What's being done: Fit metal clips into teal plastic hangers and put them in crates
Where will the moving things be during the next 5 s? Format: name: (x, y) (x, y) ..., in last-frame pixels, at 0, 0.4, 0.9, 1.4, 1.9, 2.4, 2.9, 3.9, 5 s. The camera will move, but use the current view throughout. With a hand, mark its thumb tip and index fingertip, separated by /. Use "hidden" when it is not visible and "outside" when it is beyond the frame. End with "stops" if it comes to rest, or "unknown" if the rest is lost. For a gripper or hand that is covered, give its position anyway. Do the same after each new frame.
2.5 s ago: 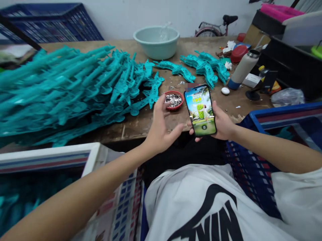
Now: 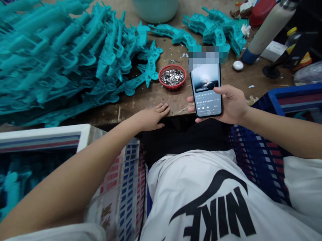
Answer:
smartphone with light blue case: (206, 87) (206, 87) (206, 88) (205, 88) (206, 86) (208, 84) (211, 83) (207, 82) (194, 97)
left hand: (160, 124)/(170, 109) (161, 124)/(170, 109) (162, 123)/(169, 108) (162, 124)/(170, 108) (161, 124)/(170, 108) (162, 125)/(170, 108) (162, 125)/(170, 109) (161, 124)/(169, 108) (190, 125)/(191, 93)
right hand: (206, 84)/(191, 94) (208, 96)/(191, 94) (207, 98)/(190, 95) (210, 104)/(191, 97) (211, 111)/(193, 94) (211, 111)/(195, 93) (203, 108)/(194, 91) (204, 99)/(194, 87) (198, 91)/(193, 94)

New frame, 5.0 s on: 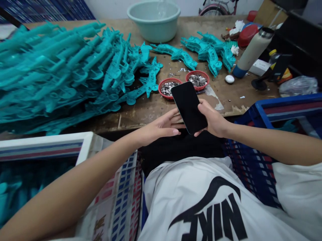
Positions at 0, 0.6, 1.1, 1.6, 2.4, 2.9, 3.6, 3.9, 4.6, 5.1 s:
smartphone with light blue case: (190, 108) (200, 93) (315, 45) (263, 68) (166, 112) (168, 111) (171, 109) (171, 108) stops
left hand: (186, 132)/(188, 104) (183, 152)/(190, 120) (150, 147)/(158, 133) (163, 81)/(170, 74) (165, 92)/(156, 95) (155, 86)/(156, 92) (159, 90)/(159, 89) (160, 85)/(157, 88) (165, 103)/(157, 88) (161, 97)/(152, 87)
right hand: (192, 103)/(189, 104) (194, 110)/(199, 91) (283, 61)/(319, 45) unknown

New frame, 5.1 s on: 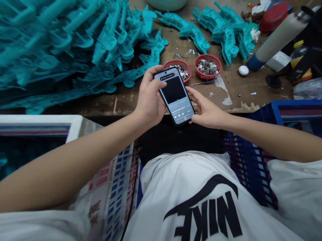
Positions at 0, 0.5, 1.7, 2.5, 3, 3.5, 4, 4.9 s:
left hand: (166, 82)/(157, 68) (163, 77)/(157, 69) (157, 69)/(154, 74) (167, 80)/(154, 73) (168, 87)/(156, 73) (172, 88)/(157, 74) (167, 83)/(157, 75) (162, 76)/(156, 73)
right hand: (183, 123)/(175, 86) (181, 127)/(175, 81) (185, 124)/(181, 93) (184, 126)/(181, 95) (184, 125)/(182, 96) stops

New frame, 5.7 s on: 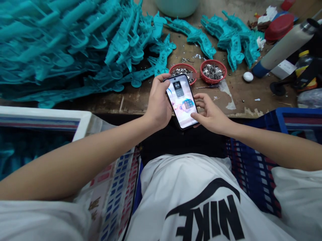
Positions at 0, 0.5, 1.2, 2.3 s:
left hand: (170, 76)/(165, 78) (171, 77)/(164, 79) (166, 72)/(163, 81) (171, 80)/(174, 78)
right hand: (186, 119)/(190, 100) (188, 124)/(191, 101) (187, 127)/(190, 104) (188, 121)/(190, 94)

